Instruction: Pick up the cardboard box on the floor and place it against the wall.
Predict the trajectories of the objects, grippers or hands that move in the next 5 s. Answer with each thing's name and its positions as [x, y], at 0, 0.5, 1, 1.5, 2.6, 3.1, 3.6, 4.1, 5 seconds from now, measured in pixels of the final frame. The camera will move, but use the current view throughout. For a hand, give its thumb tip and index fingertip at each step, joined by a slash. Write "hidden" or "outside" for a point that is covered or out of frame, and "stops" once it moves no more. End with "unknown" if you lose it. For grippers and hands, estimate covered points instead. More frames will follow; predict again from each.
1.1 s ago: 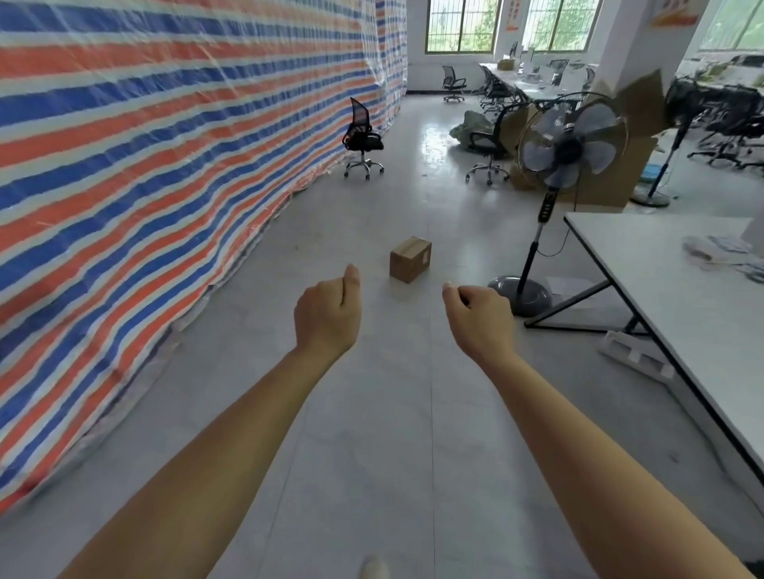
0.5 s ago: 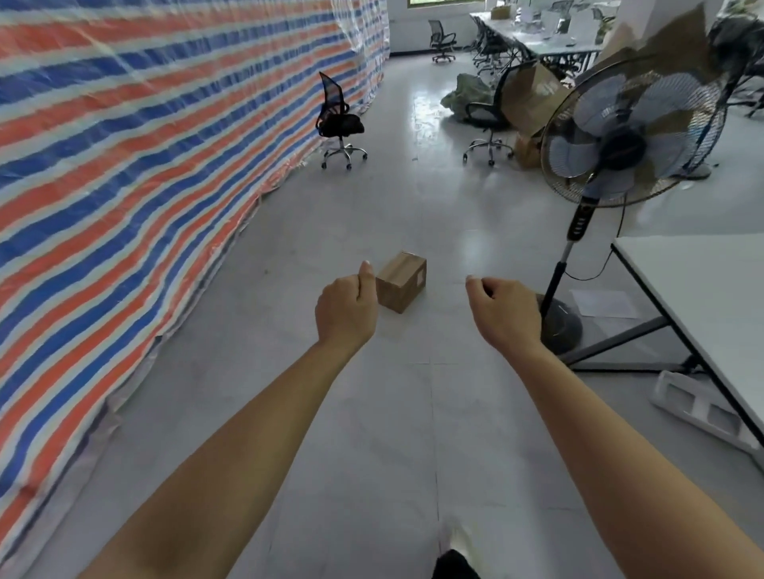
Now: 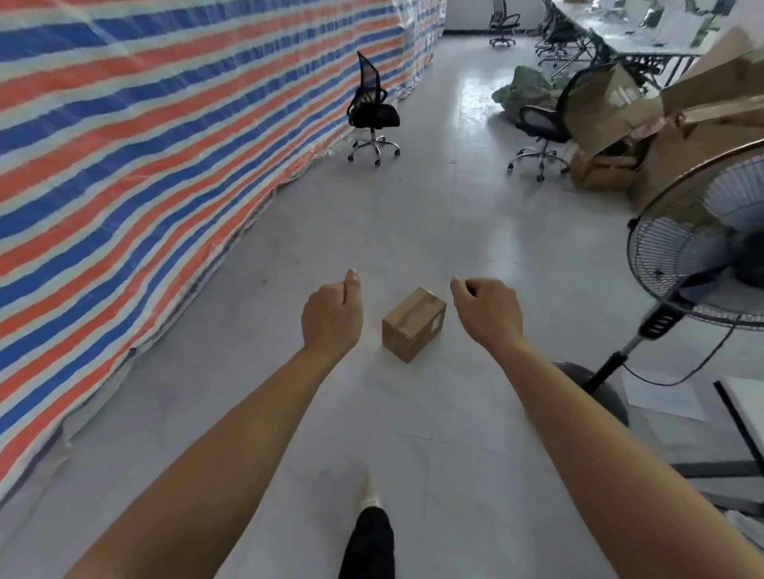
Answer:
small taped cardboard box: [414, 324] [414, 324] [414, 324] [412, 324] [303, 159] [120, 236] hidden hidden hidden
left hand: [350, 268]/[352, 314] [388, 163]/[387, 184] [398, 208]/[402, 215] [396, 303]/[379, 314] [288, 134]/[264, 150] [95, 208]/[14, 313] unknown
right hand: [458, 279]/[473, 309] [443, 182]/[450, 195] [439, 217]/[445, 226] [423, 294]/[436, 291] [325, 119]/[339, 117] [154, 146]/[163, 124] unknown

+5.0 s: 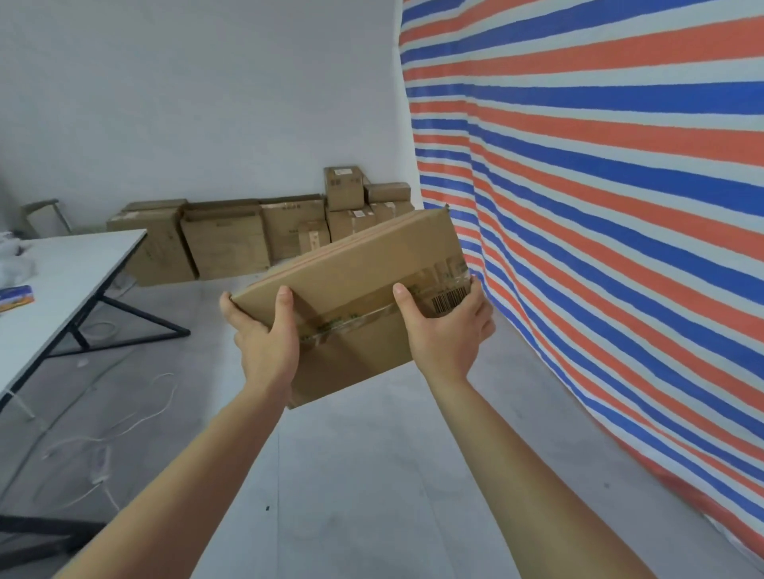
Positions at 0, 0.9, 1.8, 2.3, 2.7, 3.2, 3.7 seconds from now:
small taped cardboard box: [353, 306] [294, 191] [258, 180] [286, 180] [290, 168] [302, 188] [314, 199]
left hand: [280, 285]/[224, 286] [265, 166]/[248, 176] [239, 164]/[226, 170] [270, 167]/[263, 172] [274, 157]/[265, 158] [291, 177]/[286, 179] [307, 191]/[307, 190]
right hand: [401, 284]/[475, 268] [306, 176]/[341, 180] [266, 166]/[289, 170] [294, 172]/[310, 176] [298, 160]/[311, 166] [306, 182]/[317, 190] [312, 199]/[313, 203]

